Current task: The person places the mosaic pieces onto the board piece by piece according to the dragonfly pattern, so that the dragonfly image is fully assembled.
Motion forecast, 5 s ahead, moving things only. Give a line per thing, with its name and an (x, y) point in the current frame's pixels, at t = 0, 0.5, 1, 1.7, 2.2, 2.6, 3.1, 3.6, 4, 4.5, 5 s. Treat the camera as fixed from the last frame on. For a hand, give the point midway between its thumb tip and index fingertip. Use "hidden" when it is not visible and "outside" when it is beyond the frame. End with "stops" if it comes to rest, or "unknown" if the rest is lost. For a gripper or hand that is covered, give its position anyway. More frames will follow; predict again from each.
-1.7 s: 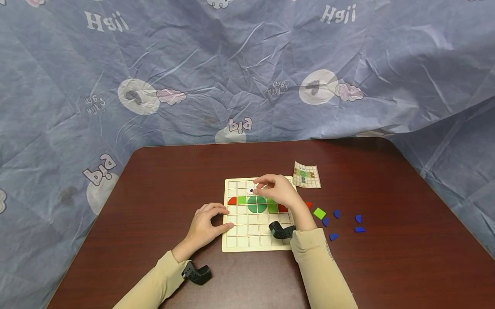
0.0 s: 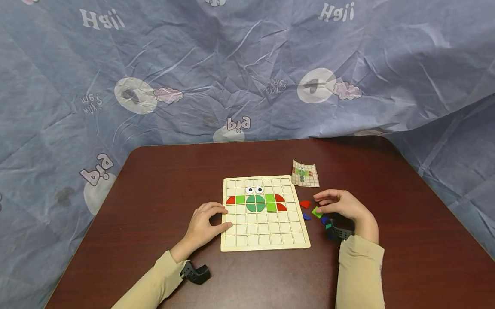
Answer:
light green square tile: (318, 212) (318, 212) (315, 208) (315, 208) (316, 205) (311, 199) (294, 186) (267, 185) (252, 191) (241, 204) (241, 208)
right hand: (322, 204) (323, 208) (321, 207) (320, 208) (320, 208) (316, 201) (301, 185) (275, 183) (259, 189) (247, 201) (247, 205)

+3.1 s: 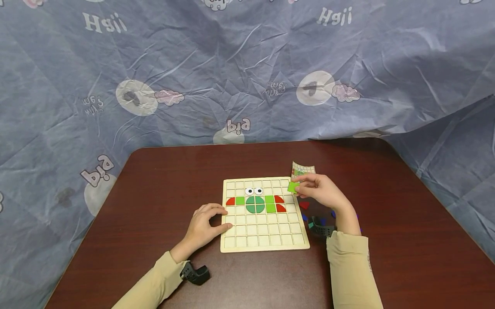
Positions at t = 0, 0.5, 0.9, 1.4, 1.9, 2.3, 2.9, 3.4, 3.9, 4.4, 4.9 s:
light green square tile: (293, 187) (267, 185) (252, 191) (241, 205) (241, 209) stops
right hand: (300, 186) (275, 184) (259, 189) (247, 202) (247, 206) (247, 206) (247, 208) (248, 205) (269, 193) (296, 190) (309, 194)

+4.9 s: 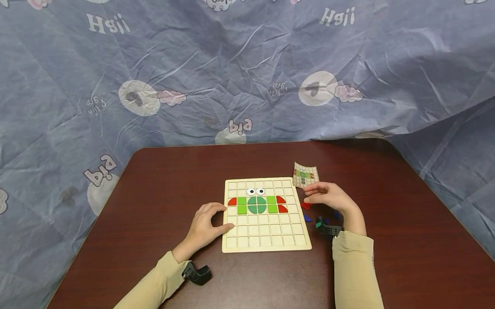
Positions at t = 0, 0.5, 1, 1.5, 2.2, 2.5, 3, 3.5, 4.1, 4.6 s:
red quarter-circle tile: (307, 206) (307, 206) (307, 204) (306, 202) (304, 193) (294, 185) (267, 185) (245, 195) (233, 205) (232, 210)
right hand: (311, 195) (312, 201) (311, 203) (312, 201) (310, 194) (300, 187) (274, 184) (251, 192) (240, 203) (238, 207)

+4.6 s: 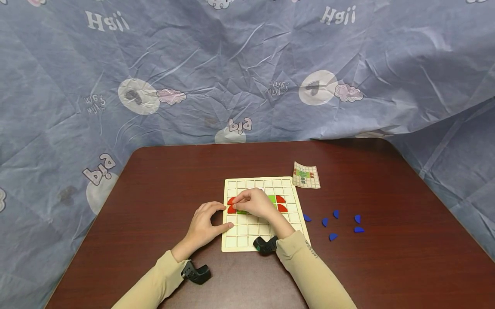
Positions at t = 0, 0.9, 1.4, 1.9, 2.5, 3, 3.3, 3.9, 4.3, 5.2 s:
right hand: (238, 206) (239, 207) (239, 207) (240, 206) (260, 190) (287, 180) (309, 175) (340, 184) (344, 200) (341, 209)

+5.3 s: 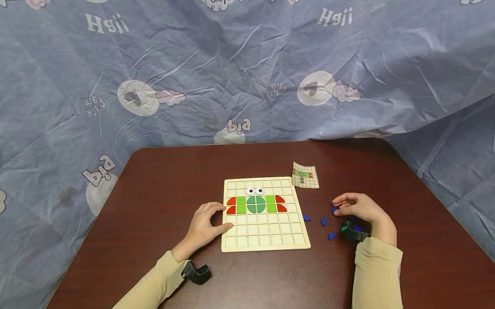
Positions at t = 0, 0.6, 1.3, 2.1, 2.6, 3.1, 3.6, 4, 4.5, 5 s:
small blue mosaic piece: (335, 209) (335, 209) (333, 198) (302, 185) (276, 194) (258, 210) (255, 219) stops
right hand: (340, 208) (339, 206) (337, 198) (307, 183) (282, 191) (263, 207) (259, 216) stops

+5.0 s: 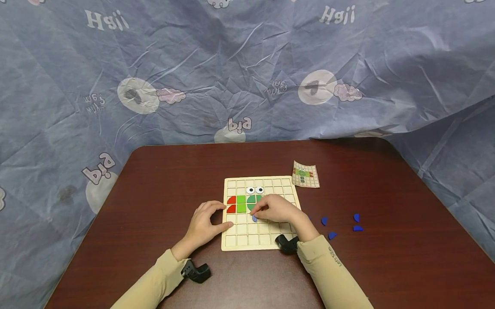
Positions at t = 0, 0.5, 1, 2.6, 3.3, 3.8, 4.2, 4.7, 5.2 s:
small blue mosaic piece: (307, 217) (307, 217) (307, 217) (306, 208) (303, 203) (304, 203) (306, 201) (299, 192) (285, 194)
right hand: (258, 216) (260, 214) (282, 202) (308, 206) (308, 205) (309, 204) (311, 201) (302, 193) (290, 194)

